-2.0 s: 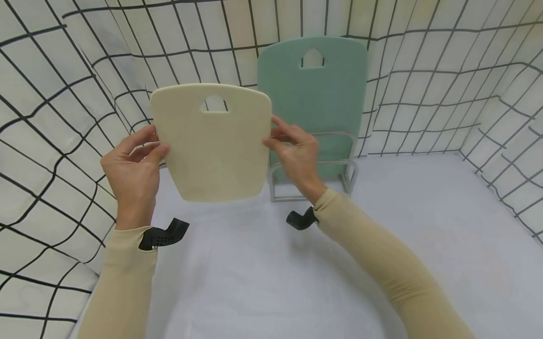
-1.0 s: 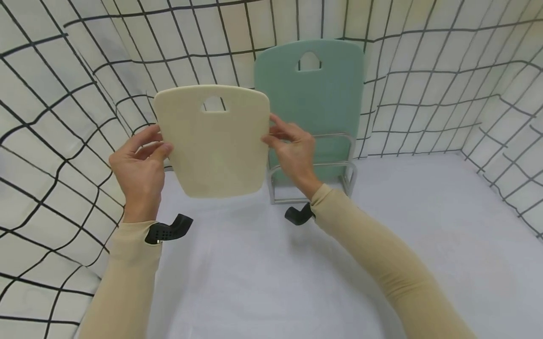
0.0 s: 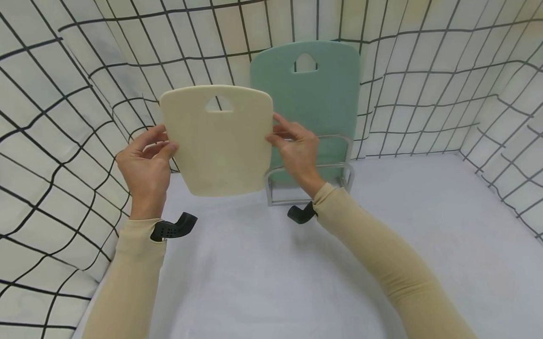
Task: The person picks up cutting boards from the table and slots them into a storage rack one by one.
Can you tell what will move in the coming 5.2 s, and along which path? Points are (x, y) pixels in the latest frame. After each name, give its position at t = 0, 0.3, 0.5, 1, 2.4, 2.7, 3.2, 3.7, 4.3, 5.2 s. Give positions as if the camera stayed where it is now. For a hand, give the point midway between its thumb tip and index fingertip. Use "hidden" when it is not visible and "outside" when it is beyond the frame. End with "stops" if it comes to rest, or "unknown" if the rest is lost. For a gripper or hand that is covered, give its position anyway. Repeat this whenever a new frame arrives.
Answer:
small cream cutting board: (220, 140) (221, 141) (223, 140) (223, 141) (229, 139) (231, 140) (234, 140) (234, 141) (236, 143) (239, 141)
left hand: (163, 134) (165, 135) (167, 134) (167, 133) (175, 133) (177, 134) (180, 134) (181, 137) (183, 141) (188, 142)
right hand: (259, 126) (261, 126) (261, 126) (262, 126) (268, 125) (270, 125) (272, 125) (273, 125) stops

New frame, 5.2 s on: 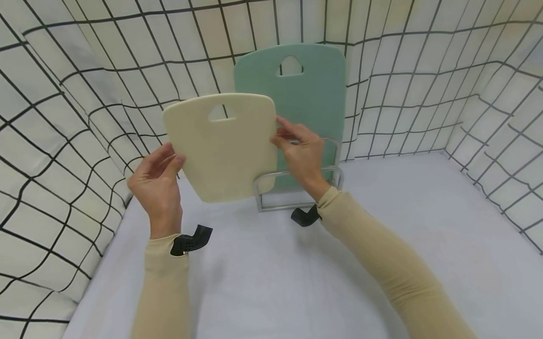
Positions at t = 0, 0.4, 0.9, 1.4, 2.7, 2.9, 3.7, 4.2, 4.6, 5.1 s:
small cream cutting board: (225, 147) (230, 146) (233, 145) (234, 145) (240, 144) (242, 144) (244, 145) (247, 143) (252, 143) (258, 142)
left hand: (170, 149) (174, 150) (178, 149) (179, 149) (186, 149) (188, 149) (191, 148) (194, 147) (199, 145) (205, 144)
right hand: (263, 129) (266, 128) (270, 128) (271, 128) (277, 126) (278, 126) (281, 125) (284, 124) (289, 124) (295, 123)

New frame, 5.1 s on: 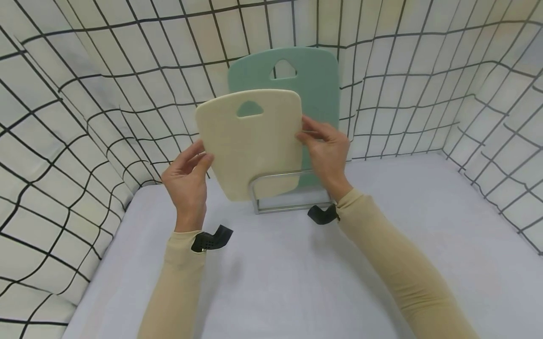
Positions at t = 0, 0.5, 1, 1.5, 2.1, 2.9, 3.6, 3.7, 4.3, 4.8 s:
small cream cutting board: (252, 145) (256, 144) (261, 143) (267, 142) (274, 142) (280, 142) (284, 143) (284, 143) (284, 146) (285, 148)
left hand: (199, 147) (204, 146) (208, 144) (214, 143) (220, 142) (226, 142) (232, 143) unknown
right hand: (288, 126) (293, 126) (298, 125) (304, 124) (310, 124) (317, 124) (321, 125) (321, 125) (321, 128) (321, 130)

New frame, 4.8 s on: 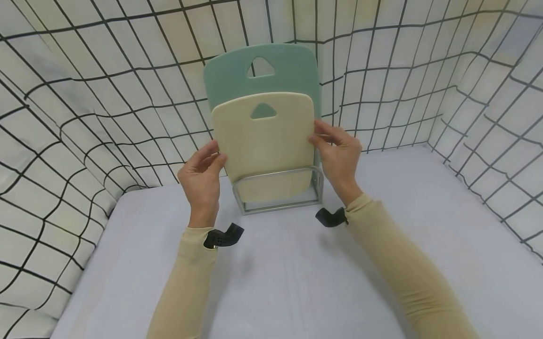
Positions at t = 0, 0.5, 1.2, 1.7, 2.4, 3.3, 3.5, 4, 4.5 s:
left hand: (213, 149) (215, 150) (218, 153) stops
right hand: (301, 129) (303, 129) (304, 133) (304, 133) (304, 135) (306, 139) (307, 140) (307, 143) (306, 148)

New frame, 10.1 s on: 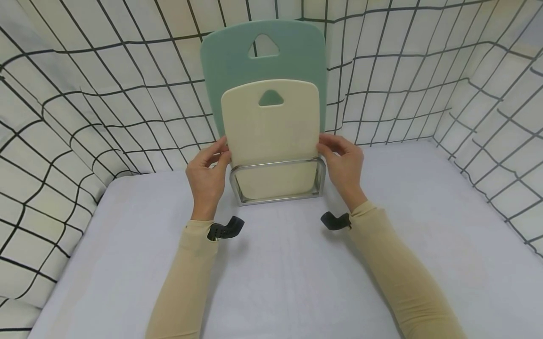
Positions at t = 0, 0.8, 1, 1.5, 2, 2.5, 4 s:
left hand: (218, 145) (219, 146) (219, 145) (207, 146) (202, 152) (206, 159) (216, 179)
right hand: (308, 141) (308, 142) (308, 142) (318, 141) (322, 145) (322, 152) (316, 166)

